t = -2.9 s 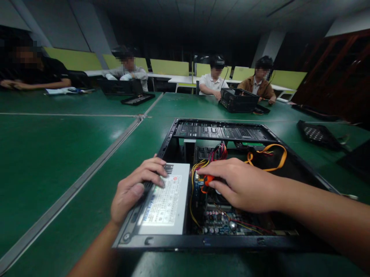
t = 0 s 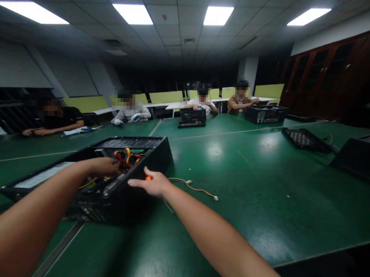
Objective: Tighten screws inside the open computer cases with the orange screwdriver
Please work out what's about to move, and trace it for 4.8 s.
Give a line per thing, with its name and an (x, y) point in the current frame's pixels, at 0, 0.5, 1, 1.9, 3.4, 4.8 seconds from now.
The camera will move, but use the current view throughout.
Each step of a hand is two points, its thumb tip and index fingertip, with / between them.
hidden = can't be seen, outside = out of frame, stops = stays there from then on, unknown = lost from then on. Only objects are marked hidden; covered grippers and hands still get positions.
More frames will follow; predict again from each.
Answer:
orange and black screwdriver: (150, 180) (227, 194) (218, 184) (214, 181) (214, 185) (214, 186)
open black computer case with silver power supply: (98, 178) (118, 168) stops
left hand: (131, 161)/(120, 162) (199, 186)/(197, 183) (208, 201)/(208, 206) (199, 188)/(197, 200) (203, 192)/(201, 198) (202, 191)/(200, 201)
right hand: (127, 193)/(143, 170) (215, 185)/(214, 191) (218, 171)/(217, 178) (217, 178)/(215, 179) (214, 182)/(214, 183) (214, 181)/(214, 183)

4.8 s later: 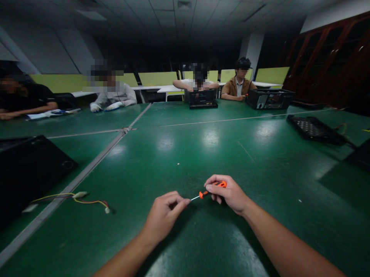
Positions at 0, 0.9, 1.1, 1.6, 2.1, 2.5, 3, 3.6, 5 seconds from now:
orange and black screwdriver: (206, 193) (205, 200) (204, 194) (205, 199) (206, 199) (205, 199) (205, 197) (196, 182) (204, 197)
left hand: (189, 200)/(185, 213) (199, 226)/(189, 232) (194, 212)/(195, 228) (194, 213)/(188, 221) (195, 213)/(187, 222) (195, 212)/(188, 223) (193, 207)/(191, 216) (188, 199)/(188, 214) (192, 205)/(190, 211)
right hand: (206, 187)/(205, 188) (205, 191)/(205, 188) (207, 188)/(204, 186) (204, 194)/(202, 191) (204, 194)/(202, 191) (204, 194)/(202, 191) (204, 195)/(202, 191) (203, 194)/(202, 191) (202, 199)/(201, 192)

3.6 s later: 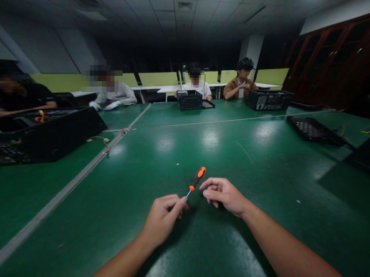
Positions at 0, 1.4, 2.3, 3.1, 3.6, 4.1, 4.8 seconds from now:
orange and black screwdriver: (195, 183) (203, 197) (201, 192) (199, 192) (202, 198) (198, 189) (201, 199)
left hand: (187, 200)/(187, 215) (190, 206)/(189, 212) (191, 206)/(187, 221) (189, 203)/(189, 210) (191, 206)/(191, 216) (188, 202)/(188, 216) (191, 207)/(192, 212)
right hand: (202, 194)/(201, 192) (201, 200)/(200, 193) (201, 200)/(199, 193) (202, 199)/(201, 194) (202, 200)/(200, 192) (201, 202)/(199, 191) (201, 205)/(199, 193)

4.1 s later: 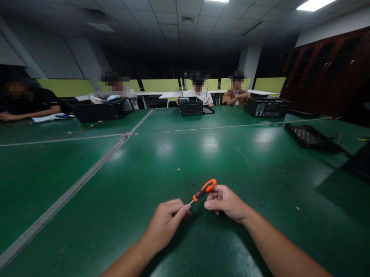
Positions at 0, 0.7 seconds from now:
orange and black screwdriver: (199, 195) (202, 204)

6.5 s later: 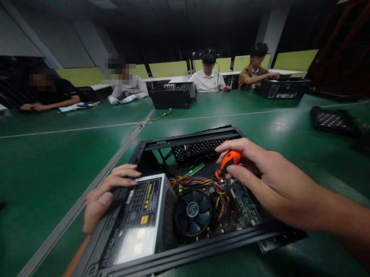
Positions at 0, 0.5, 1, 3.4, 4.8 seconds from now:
orange and black screwdriver: (227, 165) (212, 171) (212, 172) hidden (173, 177)
open black computer case with black-labelled power supply: (188, 204) (193, 208) (194, 208) (195, 209) (190, 209)
left hand: (111, 190)/(136, 189) (111, 190)/(134, 190) (116, 189)/(139, 189) (115, 197)/(138, 190) (114, 199)/(136, 192)
right hand: (233, 168)/(218, 152) (218, 172)/(205, 162) (219, 176)/(206, 165) unknown

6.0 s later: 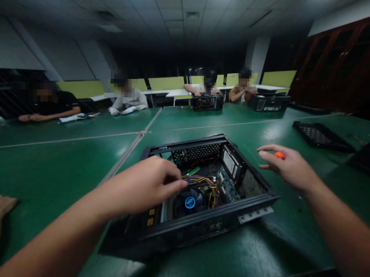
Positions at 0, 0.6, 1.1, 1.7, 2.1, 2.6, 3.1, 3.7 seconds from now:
orange and black screwdriver: (279, 156) (281, 214) (263, 207) (246, 200) (245, 196) (226, 188) (217, 182) (218, 189)
open black computer case with black-labelled power supply: (191, 196) (199, 216) (106, 192) (71, 178) stops
left hand: (184, 187)/(175, 191) (198, 183)/(191, 188) (167, 149)/(152, 159) (211, 193)/(211, 199) (215, 205)/(215, 202) (218, 210)/(214, 219) (199, 183)/(199, 195) (202, 191)/(201, 194)
right hand: (263, 153)/(259, 152) (255, 188)/(243, 170) unknown

